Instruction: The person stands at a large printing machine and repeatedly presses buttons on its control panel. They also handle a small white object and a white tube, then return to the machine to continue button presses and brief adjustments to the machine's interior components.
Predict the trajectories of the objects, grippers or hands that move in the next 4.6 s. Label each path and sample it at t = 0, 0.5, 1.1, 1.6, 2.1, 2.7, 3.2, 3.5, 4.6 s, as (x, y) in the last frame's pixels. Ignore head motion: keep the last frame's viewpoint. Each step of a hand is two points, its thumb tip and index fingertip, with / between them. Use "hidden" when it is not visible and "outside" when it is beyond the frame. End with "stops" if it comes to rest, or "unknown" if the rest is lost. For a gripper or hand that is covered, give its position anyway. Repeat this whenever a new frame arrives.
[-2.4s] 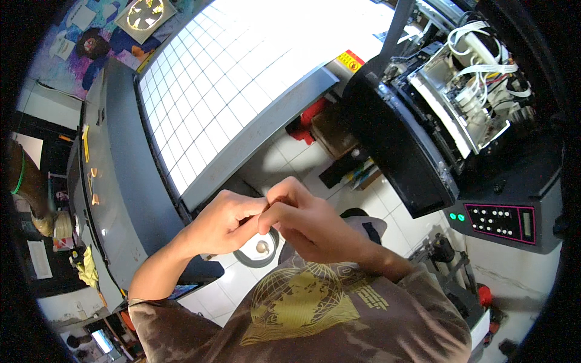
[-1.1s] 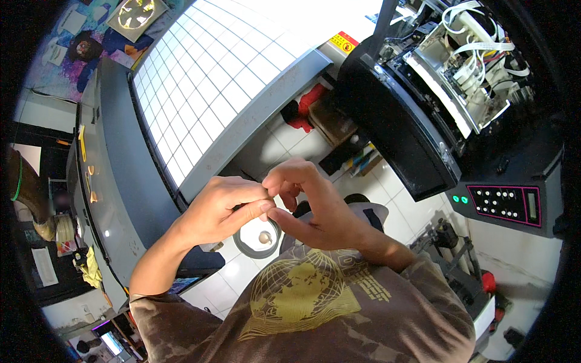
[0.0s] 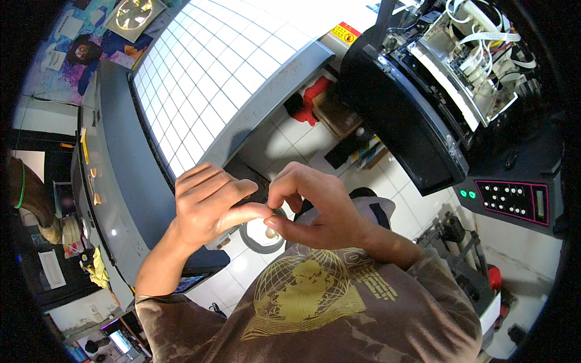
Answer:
left hand: (267, 219)/(250, 190) (264, 202)/(250, 193) (259, 198)/(251, 194) (258, 199)/(239, 207) (261, 201)/(239, 210) (268, 207)/(255, 209) (269, 214)/(271, 209) (269, 214)/(269, 208) (261, 210)/(265, 199)
right hand: (269, 223)/(276, 203) (269, 214)/(272, 196) (272, 210)/(268, 192) (272, 213)/(268, 198) (274, 213)/(269, 190) (277, 207)/(267, 184) (272, 213)/(266, 196) (272, 211)/(265, 197) (440, 151)/(452, 142)

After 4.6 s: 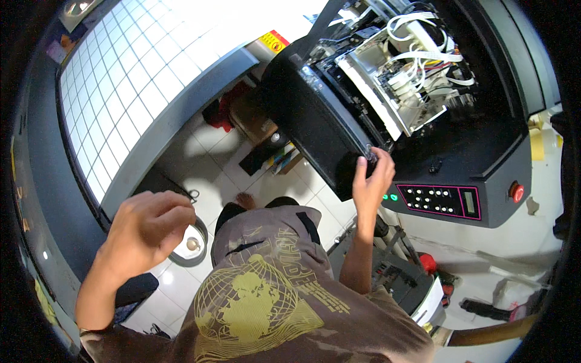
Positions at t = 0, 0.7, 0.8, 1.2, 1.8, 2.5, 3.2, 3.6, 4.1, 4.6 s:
left hand: (181, 231)/(184, 220) (166, 219)/(171, 216) (165, 219)/(170, 218) (162, 219)/(169, 224) (165, 218)/(171, 223) (171, 217)/(177, 221) (168, 217)/(173, 222) (172, 219)/(179, 223) (172, 221)/(178, 223) (170, 217)/(178, 217)
right hand: (360, 159)/(373, 150) (345, 153)/(366, 147) stops

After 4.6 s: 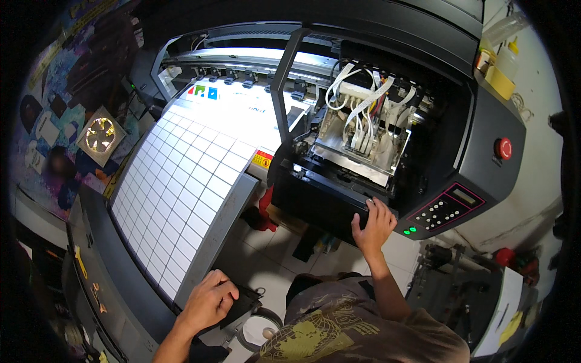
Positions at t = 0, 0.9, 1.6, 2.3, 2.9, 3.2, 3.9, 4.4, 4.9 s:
left hand: (228, 298)/(234, 297) (230, 298)/(234, 297) (231, 299)/(234, 295) (236, 301)/(236, 295) (235, 298)/(237, 296) (238, 299)/(236, 299) (233, 300)/(230, 297) (228, 299)/(228, 296) (217, 291)/(217, 284)
right hand: (358, 214)/(370, 201) (358, 214)/(370, 201) (357, 213)/(370, 201) (357, 214)/(369, 201) (399, 233)/(427, 215) (409, 230)/(440, 215) (412, 234)/(433, 215) (383, 227)/(379, 224) (338, 186)/(330, 188)

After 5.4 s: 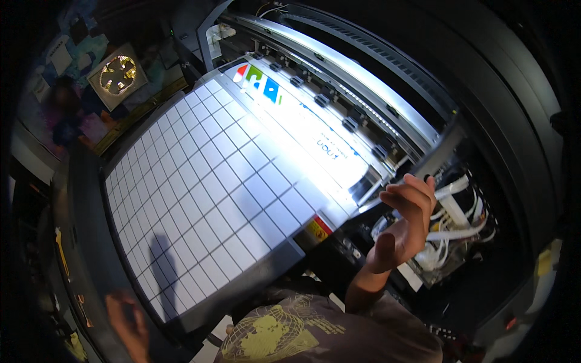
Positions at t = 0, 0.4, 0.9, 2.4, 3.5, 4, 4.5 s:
left hand: (138, 309)/(131, 301) (145, 289)/(146, 289) (272, 272)/(278, 272) (301, 273)/(300, 267) (324, 274)/(319, 275) (327, 275)/(321, 274) (329, 275)/(321, 274)
right hand: (381, 234)/(380, 198) (402, 230)/(381, 225) (406, 232)/(382, 219) (421, 237)/(395, 221) (424, 223)/(399, 212) stops

